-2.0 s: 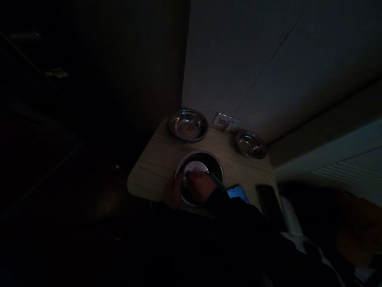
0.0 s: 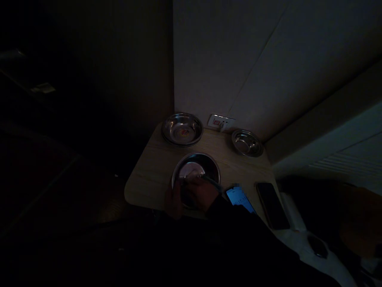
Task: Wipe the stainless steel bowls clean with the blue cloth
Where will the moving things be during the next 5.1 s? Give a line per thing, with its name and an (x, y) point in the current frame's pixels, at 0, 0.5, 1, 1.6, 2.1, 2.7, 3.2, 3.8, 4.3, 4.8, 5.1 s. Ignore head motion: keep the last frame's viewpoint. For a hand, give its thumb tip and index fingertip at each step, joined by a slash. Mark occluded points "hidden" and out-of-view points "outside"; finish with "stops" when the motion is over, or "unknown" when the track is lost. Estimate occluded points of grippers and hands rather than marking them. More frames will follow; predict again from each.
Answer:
blue cloth: (206, 184) (208, 182) (205, 183) (201, 184) (197, 186) (203, 185) (206, 186) (212, 183) (205, 187) stops
left hand: (175, 183)/(176, 180) (177, 180)/(178, 180) (177, 181)/(179, 176) (178, 182)/(178, 178) (178, 182)/(177, 180) (176, 181)/(178, 181) (179, 182)/(179, 180) (179, 179)/(180, 172) (179, 183)/(180, 176) (176, 184)/(178, 179) (173, 180)/(179, 180)
right hand: (188, 190)/(186, 190) (188, 186)/(187, 185) (194, 187)/(194, 187) (195, 184)/(194, 184) (194, 183)/(195, 183) (194, 184)/(194, 183) (192, 189)/(191, 189) (199, 189)/(199, 192) (194, 192)/(194, 194) (189, 192)/(187, 194) (192, 191)/(191, 192)

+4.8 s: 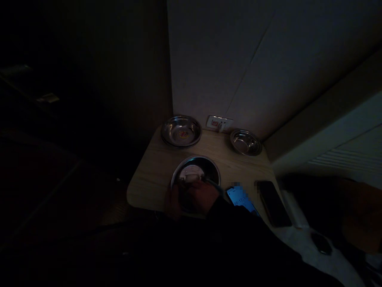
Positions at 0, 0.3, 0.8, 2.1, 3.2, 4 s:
blue cloth: (208, 187) (208, 187) (208, 184) (208, 180) (202, 179) (181, 180)
right hand: (189, 193)/(188, 195) (193, 191)/(192, 193) (192, 186)/(192, 187) (201, 180)/(200, 182) (180, 190)/(180, 190) (178, 176)/(176, 176)

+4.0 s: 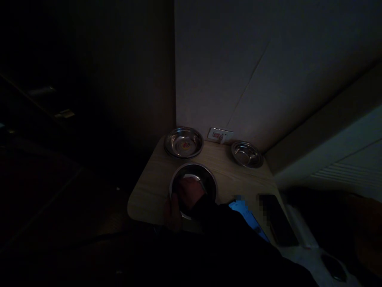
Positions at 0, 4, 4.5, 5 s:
deep stainless steel bowl: (193, 191) (198, 191) (183, 186) (184, 188)
blue cloth: (183, 191) (201, 176) (221, 191) (225, 191)
left hand: (179, 202)/(178, 195) (177, 199)/(176, 188) (161, 193)/(163, 188) (162, 190)/(162, 187)
right hand: (180, 187)/(178, 187) (198, 180)/(191, 175) (223, 176)/(218, 174) (230, 177)/(226, 173)

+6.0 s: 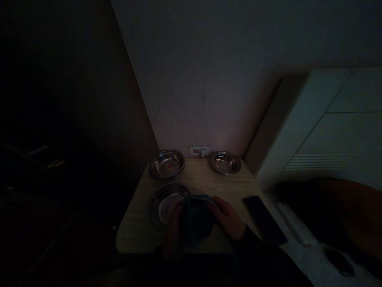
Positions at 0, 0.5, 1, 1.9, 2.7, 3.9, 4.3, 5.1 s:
deep stainless steel bowl: (169, 206) (169, 206) (169, 206) (169, 206) (168, 209) (186, 207) (192, 212) (193, 210)
blue cloth: (198, 218) (212, 228) (209, 225) (210, 225) (204, 230) (203, 206) (203, 191) (201, 191)
left hand: (183, 202)/(188, 200) (208, 217)/(206, 207) (182, 221)/(183, 211) (183, 221)/(188, 212) (181, 232)/(186, 220) (173, 210)/(177, 207) (179, 222)/(179, 218) (179, 214)/(183, 211)
right hand: (207, 202)/(204, 208) (214, 228)/(208, 203) (217, 217)/(216, 213) (218, 213)/(215, 207) (213, 225)/(209, 216) (207, 230)/(199, 212) (201, 216)/(195, 202) (201, 213)/(193, 202)

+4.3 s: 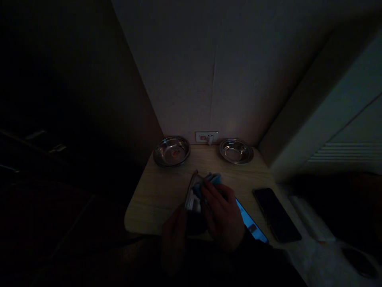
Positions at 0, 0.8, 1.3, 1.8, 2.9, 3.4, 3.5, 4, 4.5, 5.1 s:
deep stainless steel bowl: (196, 203) (197, 201) (194, 202) (196, 198) (196, 201) (198, 200) (199, 201) (196, 197) (196, 195) (196, 199)
blue cloth: (208, 184) (206, 184) (203, 190) (218, 200) (198, 179) (216, 187) (217, 188) (211, 194) (205, 189) (203, 185)
left hand: (181, 212)/(182, 207) (182, 206)/(187, 202) (181, 205)/(188, 202) (177, 206)/(181, 200) (180, 207)/(184, 204) (176, 204)/(182, 201) (178, 202)/(185, 199) (182, 199)/(184, 195) (182, 198)/(190, 200) (184, 200)/(192, 203)
right hand: (205, 211)/(199, 196) (205, 208)/(196, 196) (206, 205)/(196, 195) (219, 188)/(214, 177) (197, 199)/(187, 189) (215, 175)/(208, 170) (217, 177)/(211, 172) (218, 186)/(211, 178) (206, 210)/(193, 197) (203, 210)/(190, 197)

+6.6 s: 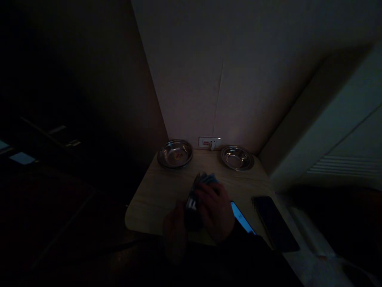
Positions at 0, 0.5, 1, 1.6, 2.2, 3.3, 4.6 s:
deep stainless steel bowl: (196, 203) (193, 202) (191, 202) (185, 201) (192, 198) (195, 200) (197, 204)
blue cloth: (205, 183) (203, 183) (201, 191) (195, 193) (213, 195) (210, 192) (207, 185)
left hand: (179, 201)/(187, 209) (174, 194)/(189, 200) (174, 194)/(187, 203) (170, 199)/(175, 206) (175, 197)/(180, 201) (175, 188)/(187, 191) (186, 197)/(192, 201)
right hand: (200, 205)/(190, 193) (196, 210)/(187, 199) (191, 216)/(181, 204) (181, 224)/(172, 210) (221, 186)/(215, 179) (212, 204)/(204, 189) (206, 202)/(196, 192)

